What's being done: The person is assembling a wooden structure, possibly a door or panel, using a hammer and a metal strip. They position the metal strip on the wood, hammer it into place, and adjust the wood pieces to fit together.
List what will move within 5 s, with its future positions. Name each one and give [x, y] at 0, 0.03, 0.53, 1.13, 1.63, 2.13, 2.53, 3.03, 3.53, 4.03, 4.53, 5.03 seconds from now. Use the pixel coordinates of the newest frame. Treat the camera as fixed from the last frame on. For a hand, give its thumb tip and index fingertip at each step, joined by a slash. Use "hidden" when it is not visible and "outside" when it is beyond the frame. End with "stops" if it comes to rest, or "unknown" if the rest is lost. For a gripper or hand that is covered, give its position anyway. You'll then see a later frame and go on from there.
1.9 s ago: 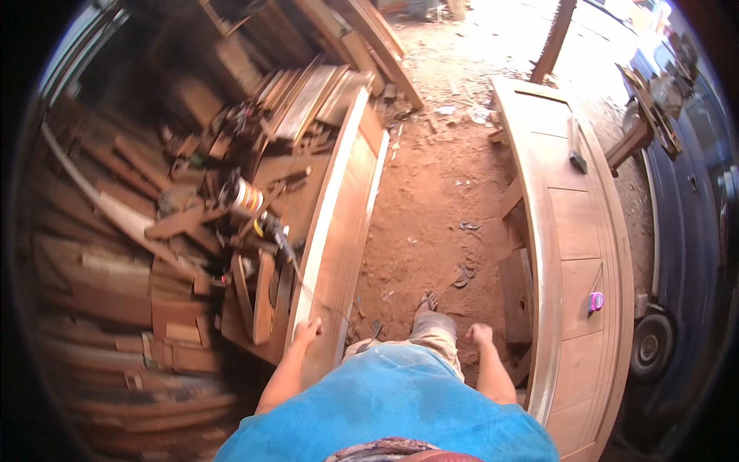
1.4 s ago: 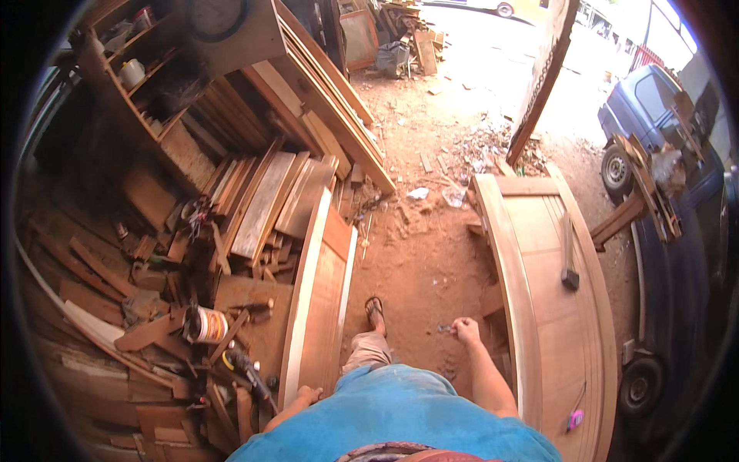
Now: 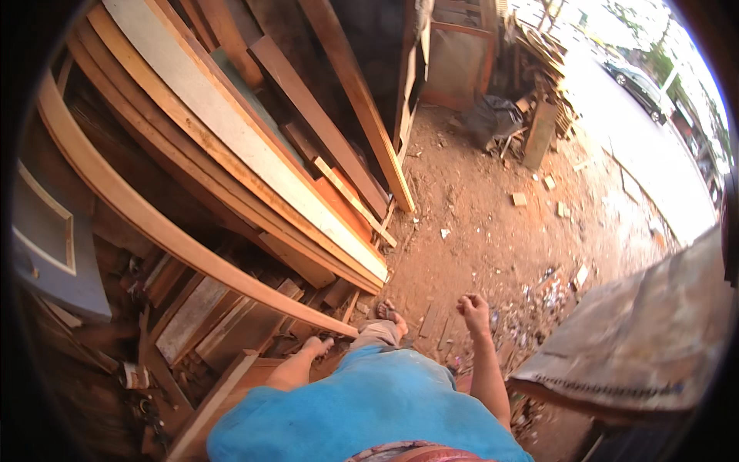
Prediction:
long metal bar clamp with holes: hidden hidden hidden [254, 142] [266, 107] [293, 75] [290, 75] [303, 73] [323, 14] outside [205, 139] [268, 268]
small metal pin: hidden hidden hidden hidden hidden hidden hidden hidden hidden hidden [240, 92] [271, 210]
left hand: [326, 341]/[320, 354] [329, 329]/[324, 345] [294, 188]/[287, 198] [243, 118]/[212, 99] [243, 120]/[209, 103] [242, 120]/[208, 108] [280, 136]/[256, 127] [409, 282]/[399, 292] [404, 276]/[399, 284] [315, 53]/[281, 67] [253, 186]/[266, 149] [238, 255]/[273, 227]
right hand: [459, 296]/[457, 296] [456, 290]/[455, 291] [389, 187]/[391, 189] [237, 136]/[241, 135] [272, 123]/[271, 126] [299, 115]/[298, 119] [297, 106]/[299, 112] [309, 94]/[301, 107] outside/[300, 7] outside [342, 94]/[249, 49] [350, 192]/[336, 183]

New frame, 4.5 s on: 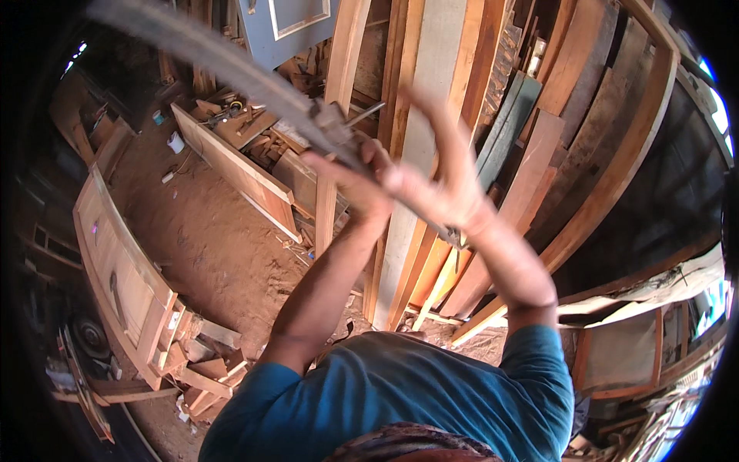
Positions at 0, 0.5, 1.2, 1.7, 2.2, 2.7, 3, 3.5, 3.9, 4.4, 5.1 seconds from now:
long metal bar clamp with holes: [294, 110] [294, 191] [212, 194] [161, 211] [149, 188] [129, 159] [115, 157] [107, 156] [100, 154] [90, 180] [86, 203]
small metal pin: [365, 113] [300, 178] [252, 237] [209, 243] [180, 226] hidden hidden hidden [112, 148] hidden hidden
left hand: [298, 158]/[363, 161] [259, 162]/[297, 184] [220, 268]/[235, 256] [198, 266]/[205, 263] [176, 233]/[179, 231] [155, 184]/[161, 179] [135, 167]/[139, 160] [109, 168]/[110, 162] [112, 152]/[113, 149] [94, 182]/[95, 178] [84, 219]/[85, 220]
right hand: [373, 201]/[405, 94] [416, 268]/[423, 253] [280, 306]/[280, 291] [239, 292]/[247, 292] [193, 223]/[201, 227] [162, 175]/[167, 177] [139, 161]/[141, 164] [125, 144]/[127, 149] [120, 136]/[121, 138] [119, 142]/[122, 142] [99, 173]/[103, 172]

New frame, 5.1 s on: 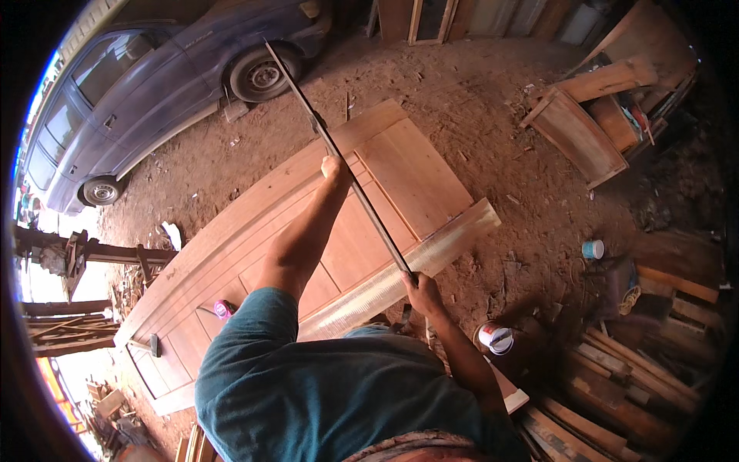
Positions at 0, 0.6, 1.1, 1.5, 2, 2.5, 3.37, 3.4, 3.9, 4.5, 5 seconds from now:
long metal bar clamp with holes: [352, 182] [376, 210] [403, 269] [383, 236] [361, 202] [358, 200] [379, 196] [384, 195] [463, 209] [460, 189] [430, 169]
small metal pin: hidden [338, 202] [355, 260] [364, 265] [336, 188] [342, 186] [387, 183] [391, 184] [446, 195] [439, 190] hidden
left hand: [332, 153]/[338, 150] [335, 214]/[342, 213] [347, 271]/[351, 270] [358, 276]/[356, 276] [342, 200]/[348, 199] [340, 195]/[345, 194] [379, 194]/[384, 202] [381, 194]/[387, 202] [440, 203]/[444, 205] [445, 196]/[447, 190] [421, 189]/[418, 179]
right hand: [405, 275]/[410, 284] [423, 297]/[429, 301] [467, 385]/[472, 374] [458, 359]/[458, 359] [447, 337]/[452, 342] [442, 330]/[447, 336] [493, 333]/[497, 334] [497, 330]/[503, 331] [571, 247]/[577, 246] [538, 130]/[547, 128] [461, 62]/[463, 58]

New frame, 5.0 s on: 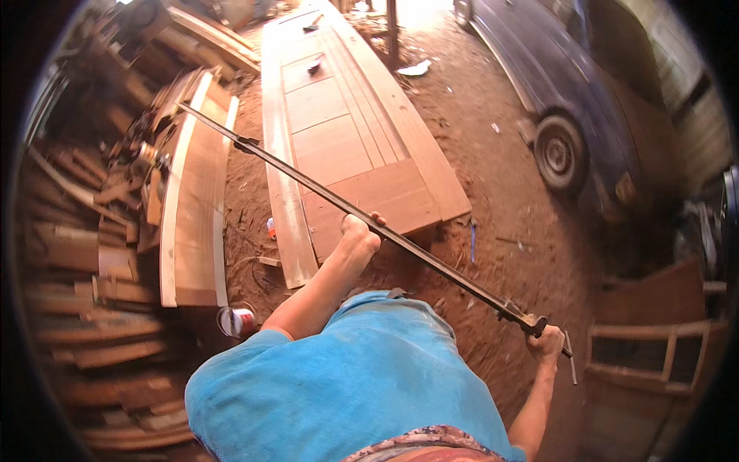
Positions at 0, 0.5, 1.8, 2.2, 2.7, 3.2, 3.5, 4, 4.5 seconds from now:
long metal bar clamp with holes: [367, 222] [362, 193] [388, 169] [362, 167] [278, 185] [255, 194] [263, 199] stops
small metal pin: hidden hidden [363, 189] [364, 190] [330, 169] [324, 149] [305, 168] [278, 195] [268, 204]
left hand: [354, 214]/[365, 213] [348, 197]/[354, 191] [365, 203]/[361, 206] [368, 200]/[365, 203] [332, 183]/[337, 190] [223, 211]/[230, 217] [215, 217]/[224, 222] [266, 196]/[274, 196] [261, 199]/[271, 199]
right hand: [529, 326]/[537, 331] [543, 213]/[552, 214] [497, 146]/[498, 146] [461, 147]/[461, 145] [404, 133]/[408, 129] [318, 163]/[318, 169] [317, 193]/[320, 195] [278, 206]/[284, 213] [268, 211]/[273, 217]

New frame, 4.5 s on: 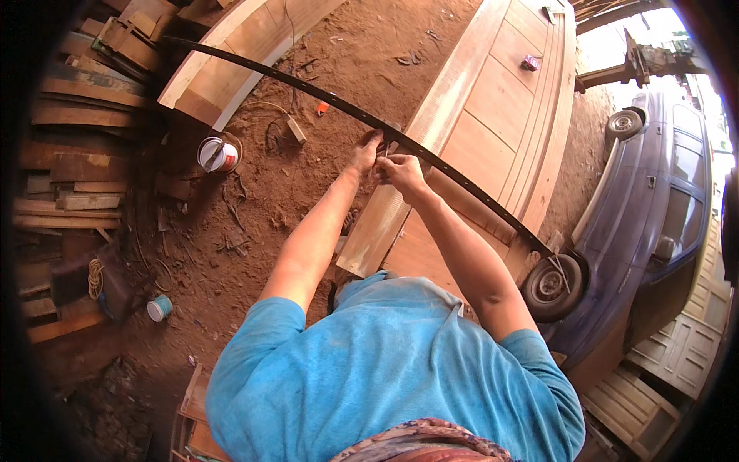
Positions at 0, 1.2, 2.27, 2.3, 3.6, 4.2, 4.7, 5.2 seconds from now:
long metal bar clamp with holes: [383, 128] [390, 136] [390, 135] [391, 135] [387, 136] [395, 142] [376, 124] [383, 116]
left hand: [380, 129]/[385, 134] [375, 133]/[384, 136] [382, 129]/[389, 122] [382, 129]/[388, 122] [375, 129]/[385, 118] [379, 133]/[388, 122] [385, 135]/[391, 137] [302, 215]/[303, 213]
right hand: [379, 159]/[376, 167] [379, 173]/[380, 175] [375, 155]/[375, 160] [375, 155]/[375, 160] [370, 151]/[368, 156] [381, 150]/[378, 154] [388, 143]/[392, 145] [396, 136]/[401, 138]

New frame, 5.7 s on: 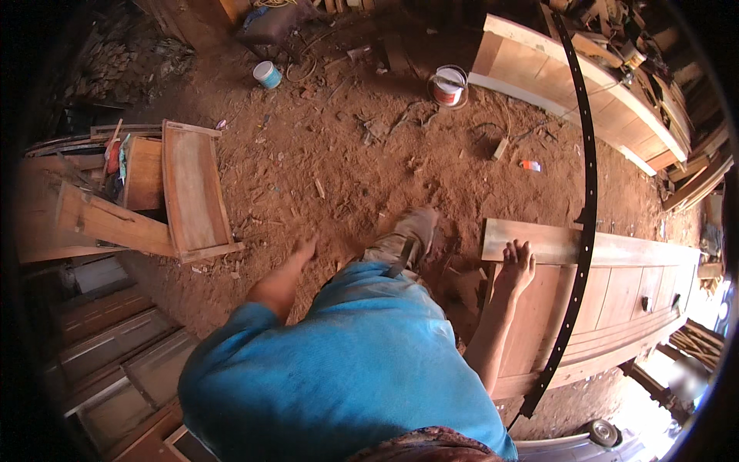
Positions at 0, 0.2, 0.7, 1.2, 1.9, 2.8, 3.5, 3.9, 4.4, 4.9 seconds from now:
thin wooden wedge: hidden hidden hidden hidden hidden [316, 93] [304, 84] [293, 84] [303, 78] [294, 17]
left hand: [320, 235]/[319, 247] [320, 240]/[322, 252] [274, 182]/[278, 186] [260, 155]/[264, 162] [289, 90]/[290, 94] [306, 81]/[304, 77] [301, 87]/[300, 89] [297, 87]/[294, 84] [300, 82]/[298, 81] [289, 19]/[288, 15]
right hand: [530, 246]/[526, 243] [507, 236]/[504, 237] [410, 158]/[411, 163] [406, 165]/[411, 168] [337, 69]/[342, 72] [323, 89]/[324, 91] [324, 104]/[326, 101] [304, 106]/[305, 102] [317, 97]/[318, 94] [331, 55]/[336, 52]

